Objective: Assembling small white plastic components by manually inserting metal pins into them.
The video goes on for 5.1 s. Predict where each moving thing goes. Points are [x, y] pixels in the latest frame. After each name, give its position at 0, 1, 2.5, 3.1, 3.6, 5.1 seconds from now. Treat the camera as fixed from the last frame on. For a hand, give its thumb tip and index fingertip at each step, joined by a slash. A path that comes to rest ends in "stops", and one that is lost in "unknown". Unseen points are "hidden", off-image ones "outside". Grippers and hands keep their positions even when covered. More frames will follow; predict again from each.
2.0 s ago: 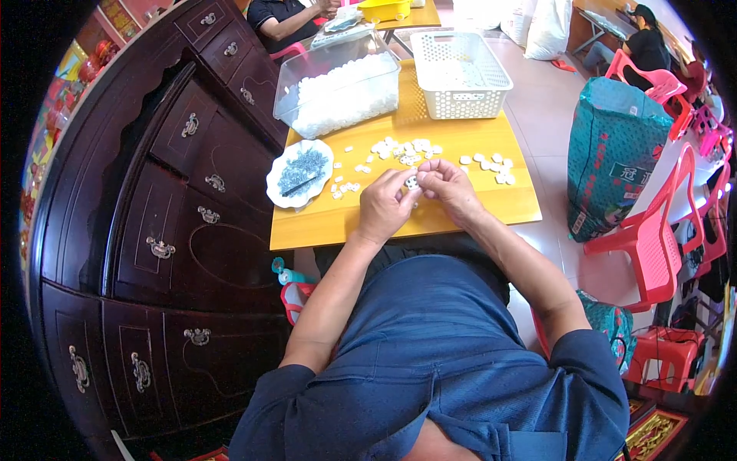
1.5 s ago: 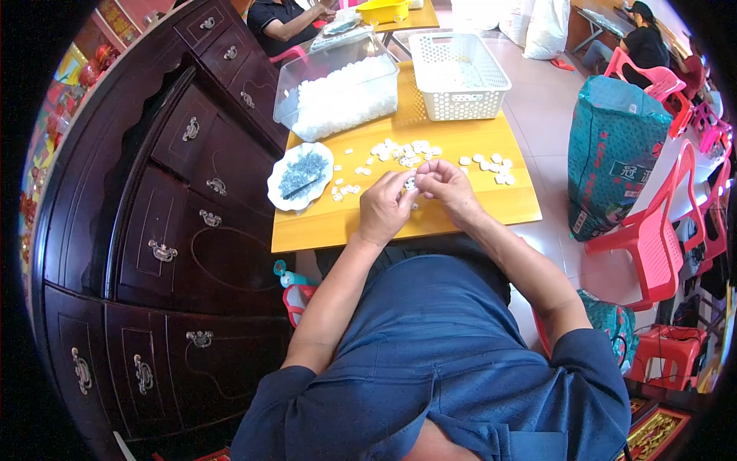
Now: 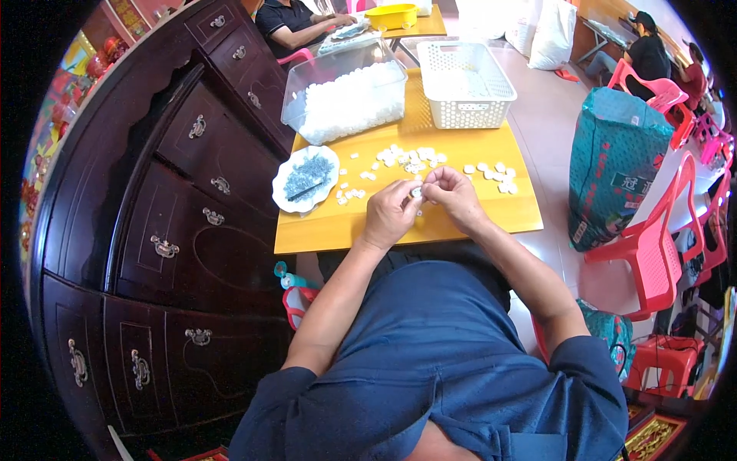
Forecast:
left hand: [422, 197]/[421, 185] [433, 187]/[429, 187] [407, 190]/[407, 184] [402, 185]/[402, 184] [403, 186]/[402, 186] [421, 195]/[421, 196]
right hand: [425, 187]/[426, 182] [475, 168]/[475, 163] [447, 169]/[450, 165] [443, 162]/[450, 159] [441, 161]/[447, 155] [427, 203]/[432, 198]

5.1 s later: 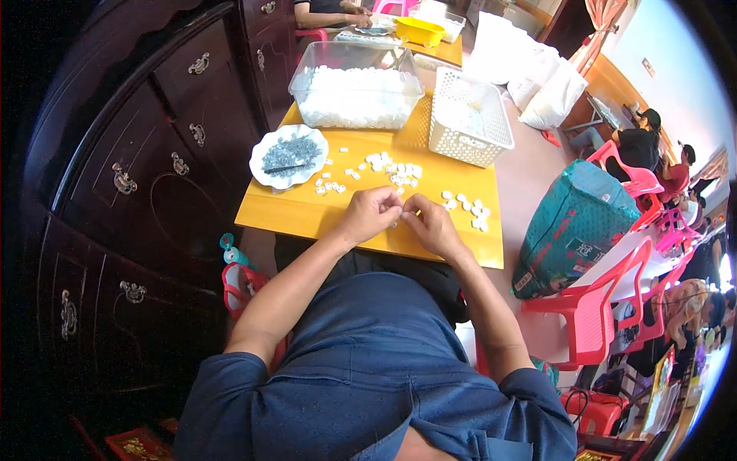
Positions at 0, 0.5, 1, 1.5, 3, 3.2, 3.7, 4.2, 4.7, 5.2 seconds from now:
right hand: [403, 217]/[408, 214] [400, 210]/[402, 212] [408, 203]/[407, 207] [402, 209]/[403, 211] [413, 201]/[408, 194] [414, 201]/[410, 196] [413, 202]/[407, 198] [408, 206]/[405, 203] [408, 206]/[405, 203] [412, 203]/[411, 196]

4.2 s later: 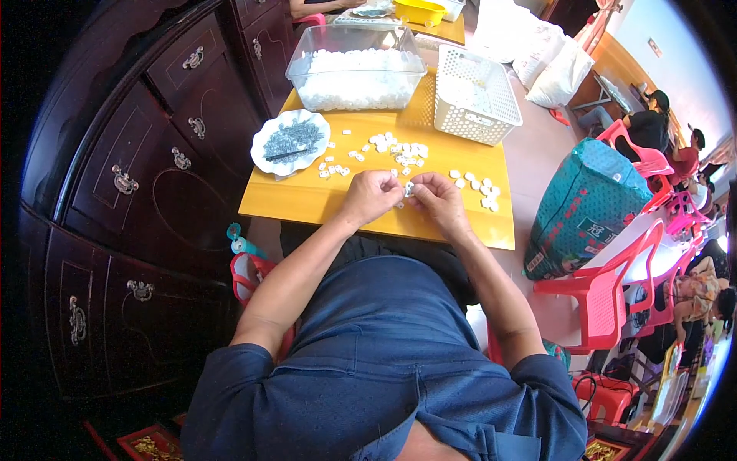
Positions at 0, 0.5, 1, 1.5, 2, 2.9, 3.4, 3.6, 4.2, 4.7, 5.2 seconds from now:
left hand: [399, 189]/[398, 194] [404, 186]/[402, 193] [408, 195]/[412, 178] [409, 202]/[412, 188] [411, 202]/[414, 189] [412, 205]/[413, 195] [412, 198]/[412, 190] [412, 204]/[414, 189] [408, 203]/[409, 194] [409, 201]/[407, 196] [394, 183]/[392, 177]
right hand: [414, 187]/[412, 184] [415, 187]/[412, 184] [419, 183]/[418, 176] [415, 189]/[415, 182] [415, 192]/[414, 184] [413, 197]/[412, 188] [417, 189]/[414, 182] [417, 193]/[417, 184] [415, 195]/[417, 191] [413, 195]/[417, 192] [448, 184]/[446, 183]

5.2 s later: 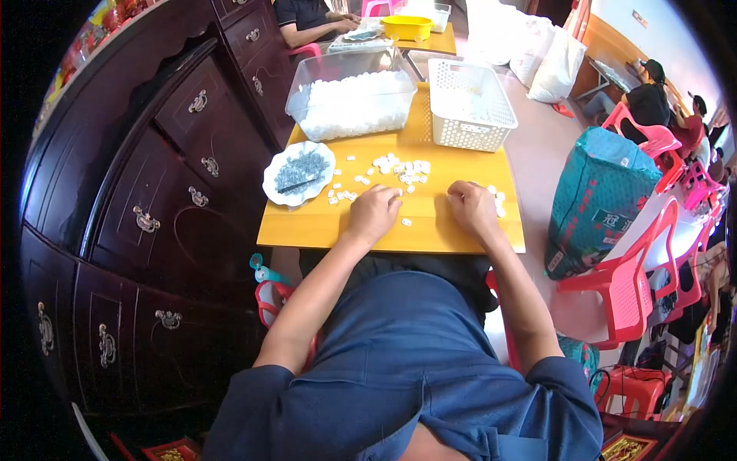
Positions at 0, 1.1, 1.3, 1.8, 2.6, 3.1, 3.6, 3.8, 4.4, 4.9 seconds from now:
left hand: [401, 201]/[399, 195] [355, 186]/[355, 186] [361, 192]/[361, 188] [381, 202]/[381, 202] [407, 215]/[406, 215] [404, 218]/[404, 215] [394, 209]/[394, 210] [397, 212]/[397, 212] [397, 216]/[399, 217] [398, 217]/[399, 216]
right hand: [453, 196]/[452, 195] [414, 187]/[420, 185] [415, 189]/[421, 188] [429, 198]/[429, 197] [414, 213]/[408, 218] [412, 215]/[410, 221] [414, 213]/[409, 209] [412, 214]/[409, 211] [409, 220]/[408, 217] [407, 219]/[406, 214]

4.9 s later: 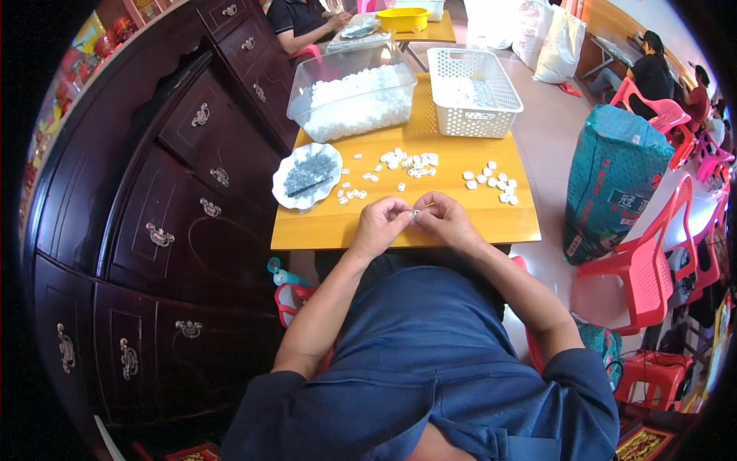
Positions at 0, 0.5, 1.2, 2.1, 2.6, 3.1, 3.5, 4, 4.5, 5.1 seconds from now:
small white plastic component with metal pins: [416, 213] [431, 198] [428, 198] [425, 202] stops
left hand: [409, 213]/[410, 212] [390, 164]/[385, 166] [385, 159]/[380, 158] [408, 203]/[408, 191] [412, 207]/[413, 194] [400, 199]/[401, 190] [400, 195]/[401, 193] [406, 203]/[408, 193] [410, 207]/[415, 195] [412, 209]/[417, 197]
right hand: [418, 214]/[417, 209] [434, 197]/[433, 193] [431, 198]/[429, 193] [428, 202]/[425, 197] [426, 205]/[423, 200] [428, 201]/[426, 197] [429, 204]/[427, 198] [427, 202]/[425, 198] [426, 203]/[422, 200] [425, 206]/[422, 204]

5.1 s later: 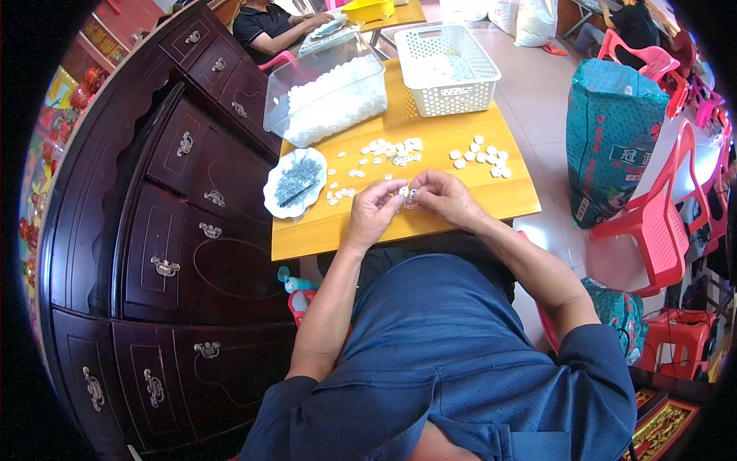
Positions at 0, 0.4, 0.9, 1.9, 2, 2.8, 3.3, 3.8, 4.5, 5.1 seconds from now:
small white plastic cap: [404, 191] [406, 193] [409, 193] [407, 192] [406, 192] [407, 199] [407, 200] [420, 186] hidden hidden
left hand: [401, 199]/[404, 186] [403, 198]/[408, 186] [407, 198]/[412, 185] [416, 205]/[416, 185] [415, 204]/[414, 184] [414, 204]/[410, 190] [411, 202]/[410, 190] [409, 198]/[400, 180] [387, 160]/[385, 158] [387, 154]/[385, 155]
right hand: [414, 194]/[411, 192] [413, 195]/[411, 193] [413, 195]/[411, 195] [412, 191]/[410, 196] [411, 191]/[409, 196] [411, 188]/[416, 202] [410, 190]/[414, 204] [423, 178]/[423, 192] [460, 156]/[459, 152] [440, 173]/[436, 169]

